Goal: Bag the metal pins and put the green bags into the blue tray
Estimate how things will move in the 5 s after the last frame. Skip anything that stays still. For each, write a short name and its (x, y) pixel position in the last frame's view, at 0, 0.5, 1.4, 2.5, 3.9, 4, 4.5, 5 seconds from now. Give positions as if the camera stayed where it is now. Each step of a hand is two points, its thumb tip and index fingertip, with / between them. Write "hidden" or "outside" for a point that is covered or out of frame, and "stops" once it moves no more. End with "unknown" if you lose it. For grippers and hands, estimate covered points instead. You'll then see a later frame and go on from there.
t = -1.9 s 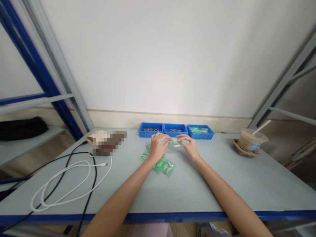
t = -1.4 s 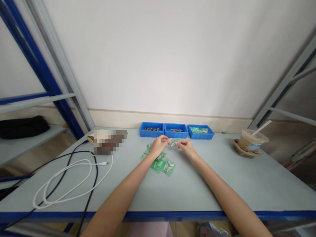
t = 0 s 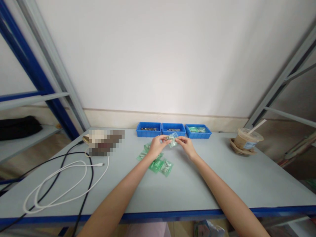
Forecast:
green bag of metal pins: (173, 139) (193, 130) hidden hidden hidden hidden hidden hidden
green bag of metal pins: (147, 147) (149, 146) (173, 141) (173, 142) (173, 142) (173, 142) (173, 143) (174, 140)
left hand: (171, 140)/(170, 137) (154, 143)/(149, 141) unknown
right hand: (175, 139)/(175, 141) (194, 129)/(196, 128) (173, 143)/(174, 142) (175, 144)/(174, 141) (175, 144)/(176, 142) (175, 144)/(176, 143) (176, 144)/(175, 144) (176, 143)/(175, 140)

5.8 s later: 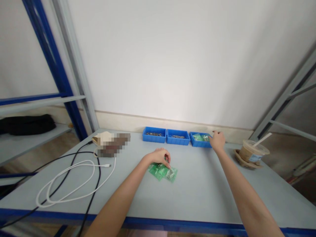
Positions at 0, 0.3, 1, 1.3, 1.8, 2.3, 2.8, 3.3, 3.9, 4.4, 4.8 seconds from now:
green bag of metal pins: (171, 174) (172, 173) (181, 148) (179, 149) (179, 149) (201, 138) (200, 137) (199, 138) hidden hidden hidden
green bag of metal pins: hidden hidden hidden hidden hidden (158, 162) (159, 162) (161, 159) (170, 153) (177, 149) (178, 147)
left hand: (170, 169)/(169, 164) (170, 167)/(169, 162) (180, 153)/(179, 155) (175, 149)/(178, 147) (177, 147)/(177, 151) (159, 157)/(158, 153) (159, 157)/(157, 155) (162, 151)/(161, 151) (173, 146)/(170, 146) (174, 149)/(176, 148) (177, 148)/(175, 147)
right hand: (209, 135)/(212, 131) (173, 166)/(175, 162) (183, 149)/(183, 144) (182, 151)/(182, 151) (182, 148)/(182, 147) (202, 136)/(202, 136) (201, 134)/(198, 133) (197, 135)/(200, 128) (173, 156)/(173, 151) (181, 150)/(182, 152) (182, 147)/(182, 146)

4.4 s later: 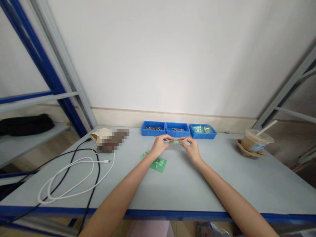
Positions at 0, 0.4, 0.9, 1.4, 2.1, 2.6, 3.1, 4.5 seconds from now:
green bag of metal pins: (176, 142) (177, 140) (209, 128) hidden hidden hidden hidden hidden
green bag of metal pins: (159, 165) (159, 165) (159, 165) (159, 165) (180, 140) (177, 140) (177, 139) hidden
left hand: (172, 142)/(174, 140) (175, 141)/(174, 140) (166, 134)/(168, 136) (159, 132)/(161, 134) (169, 137)/(172, 145) (171, 141)/(174, 139) (175, 139)/(173, 139) (153, 128)/(155, 130)
right hand: (179, 142)/(181, 144) (180, 140)/(180, 139) (212, 126)/(213, 126) (200, 128)/(199, 126) (181, 139)/(181, 138) (178, 141)/(181, 144) (179, 138)/(180, 137) (148, 154)/(152, 152)

